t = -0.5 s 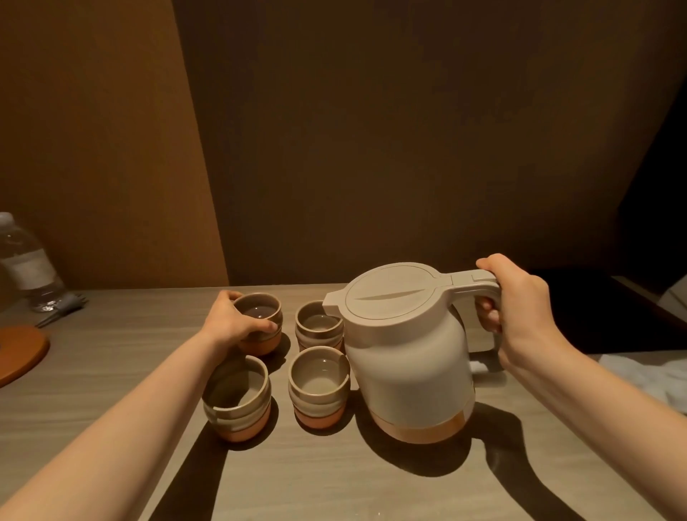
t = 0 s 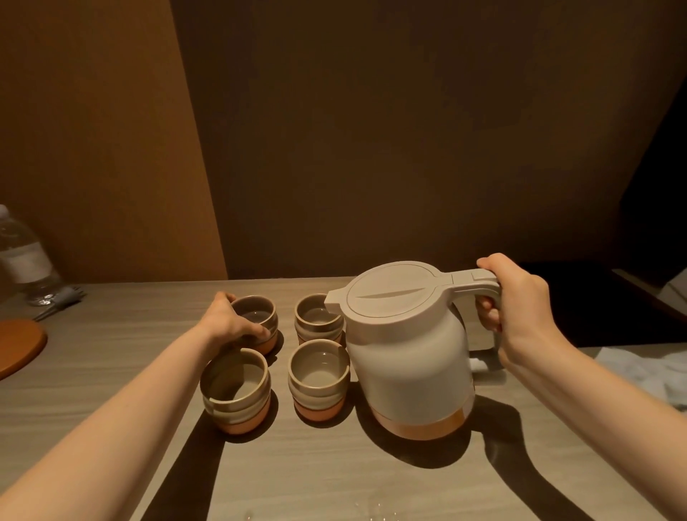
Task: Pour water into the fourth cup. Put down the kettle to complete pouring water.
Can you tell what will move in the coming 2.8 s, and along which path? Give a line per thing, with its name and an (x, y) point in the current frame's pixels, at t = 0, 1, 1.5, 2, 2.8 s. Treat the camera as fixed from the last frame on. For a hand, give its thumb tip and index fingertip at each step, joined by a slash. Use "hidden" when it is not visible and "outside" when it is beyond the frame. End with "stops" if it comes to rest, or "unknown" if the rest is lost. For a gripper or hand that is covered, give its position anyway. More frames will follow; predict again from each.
white kettle with orange base: (408, 352) (459, 401) (490, 418) (446, 349) (413, 339)
left hand: (269, 335)/(240, 305) (344, 280)/(327, 260) (446, 340)/(386, 290) (465, 308)/(398, 263) (435, 321)/(380, 279)
right hand: (480, 259)/(475, 285) (573, 287)/(565, 324) (597, 310)/(595, 348) (530, 277)/(519, 296) (479, 284)/(464, 306)

